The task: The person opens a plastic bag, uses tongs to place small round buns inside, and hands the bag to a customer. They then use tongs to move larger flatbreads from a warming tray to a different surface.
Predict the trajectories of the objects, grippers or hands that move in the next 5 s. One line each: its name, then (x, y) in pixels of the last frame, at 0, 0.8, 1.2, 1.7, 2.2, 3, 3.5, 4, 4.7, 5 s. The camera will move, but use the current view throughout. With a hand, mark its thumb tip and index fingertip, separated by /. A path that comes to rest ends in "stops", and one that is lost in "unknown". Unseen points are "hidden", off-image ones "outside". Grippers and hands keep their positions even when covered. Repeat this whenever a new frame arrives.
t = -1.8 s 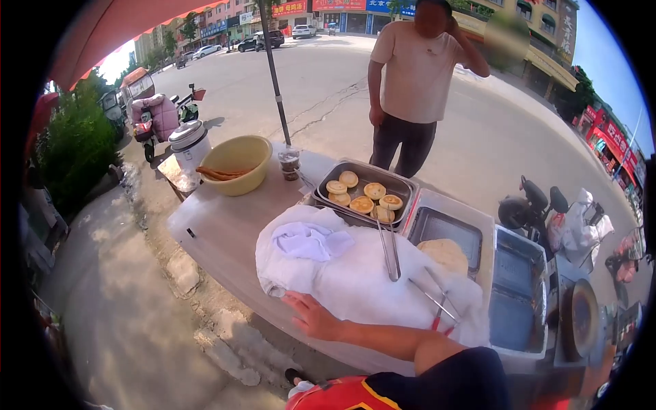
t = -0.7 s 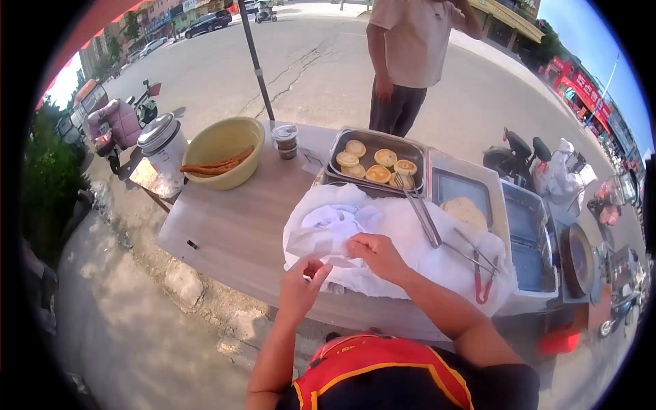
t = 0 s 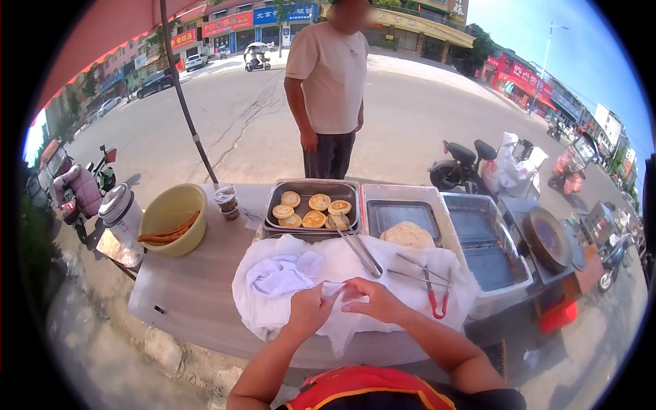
clear plastic bag: (340, 316) (383, 320) (374, 306) (393, 306) (378, 266) (348, 244) (347, 204) (308, 204) (325, 219) (327, 215)
left hand: (334, 291)/(331, 286) (359, 289)/(343, 275) (373, 298)/(374, 301) (370, 294)/(373, 296) (364, 278)/(364, 280) (315, 257)/(304, 245) (303, 233)/(304, 230) (281, 201)/(288, 190) (330, 217)/(331, 214) (335, 217)/(335, 212)
right hand: (348, 300)/(346, 289) (381, 286)/(386, 287) (378, 304)/(380, 291) (383, 299)/(384, 300) (368, 283)/(367, 280) (358, 227)/(361, 228) (375, 187)/(372, 186) (343, 182)/(333, 182) (326, 218)/(328, 217) (326, 219)/(327, 218)

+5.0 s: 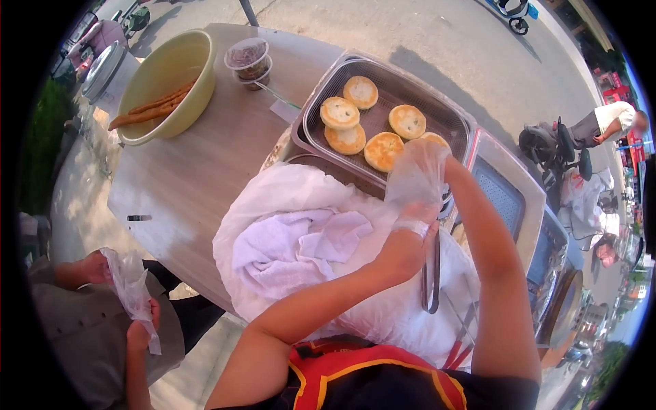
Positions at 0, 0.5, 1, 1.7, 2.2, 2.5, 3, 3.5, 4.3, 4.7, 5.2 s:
clear plastic bag: (417, 182) (431, 171) (418, 169) (430, 131) (389, 119) (407, 125) outside outside outside outside outside
small round golden bun: (383, 151) (383, 151) (383, 151) (390, 142) (395, 135) (415, 149) (319, 362) outside outside outside outside
small round golden bun: (407, 121) (407, 121) (407, 121) (407, 121) (394, 124) (412, 133) (309, 357) outside outside outside outside
left hand: (435, 224)/(438, 208) (450, 216)/(449, 210) (441, 217)/(441, 212) (444, 164)/(438, 160) (374, 114)/(383, 115) (335, 99)/(364, 104) (245, 382)/(263, 380) outside outside (162, 390)/(163, 385) (167, 391)/(155, 370)
right hand: (409, 172)/(411, 168) (416, 152)/(417, 152) (403, 154)/(405, 153) (419, 123)/(422, 122) (388, 119)/(392, 107) (431, 136)/(419, 102) (322, 363)/(318, 360) (385, 382)/(371, 380) outside (408, 375)/(415, 367) (417, 346)/(426, 337)

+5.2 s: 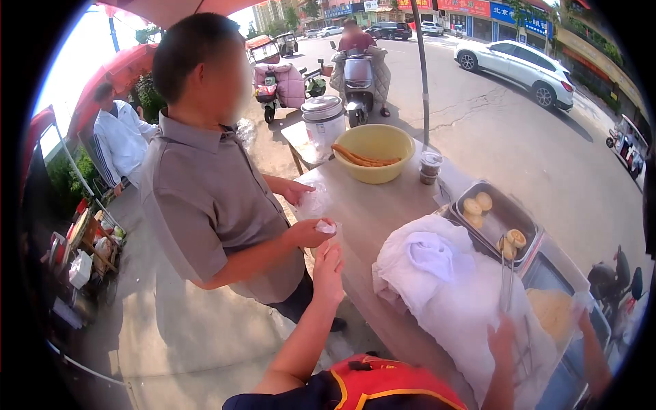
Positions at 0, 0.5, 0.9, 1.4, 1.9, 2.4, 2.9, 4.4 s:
clear plastic bag: (330, 246) (331, 230) stops
small round golden bun: (343, 258) (330, 238) stops
small round golden bun: (344, 251) (332, 234) stops
left hand: (335, 251)/(330, 242) (358, 276)/(360, 270) (363, 279)/(367, 277) (375, 279)/(380, 279) (379, 283)/(384, 282) (380, 284)/(385, 285) (380, 289)/(386, 289) (387, 291)/(391, 291)
right hand: (492, 328)/(500, 316) (489, 328)/(496, 319) (491, 328)/(498, 317) (492, 331)/(500, 324) (493, 336)/(501, 327) stops

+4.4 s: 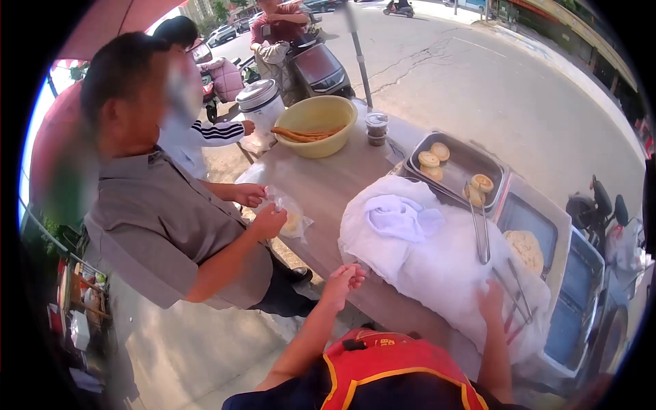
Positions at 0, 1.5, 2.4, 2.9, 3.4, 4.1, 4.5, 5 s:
left hand: (352, 268)/(358, 267) (390, 261)/(395, 262) (394, 261)/(399, 262) (403, 263)/(407, 265) (400, 264)/(406, 267) stops
right hand: (482, 292)/(488, 282) (497, 297)/(504, 288) (487, 302)/(493, 295) (483, 305)/(486, 299) stops

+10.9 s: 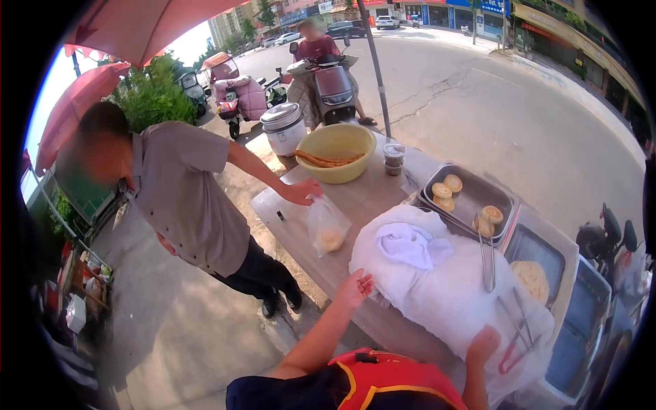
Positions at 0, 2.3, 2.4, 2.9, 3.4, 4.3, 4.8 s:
left hand: (361, 271)/(363, 272) (365, 270)/(368, 271) (364, 270)/(367, 271) (364, 270)/(367, 272) (363, 272)/(367, 271) (369, 268)/(372, 266) (407, 268)/(412, 265)
right hand: (484, 332)/(488, 327) (484, 332)/(488, 327) (484, 332)/(488, 327) (484, 333)/(488, 327) (484, 333)/(488, 327) (486, 333)/(491, 328) (512, 350)/(522, 342)

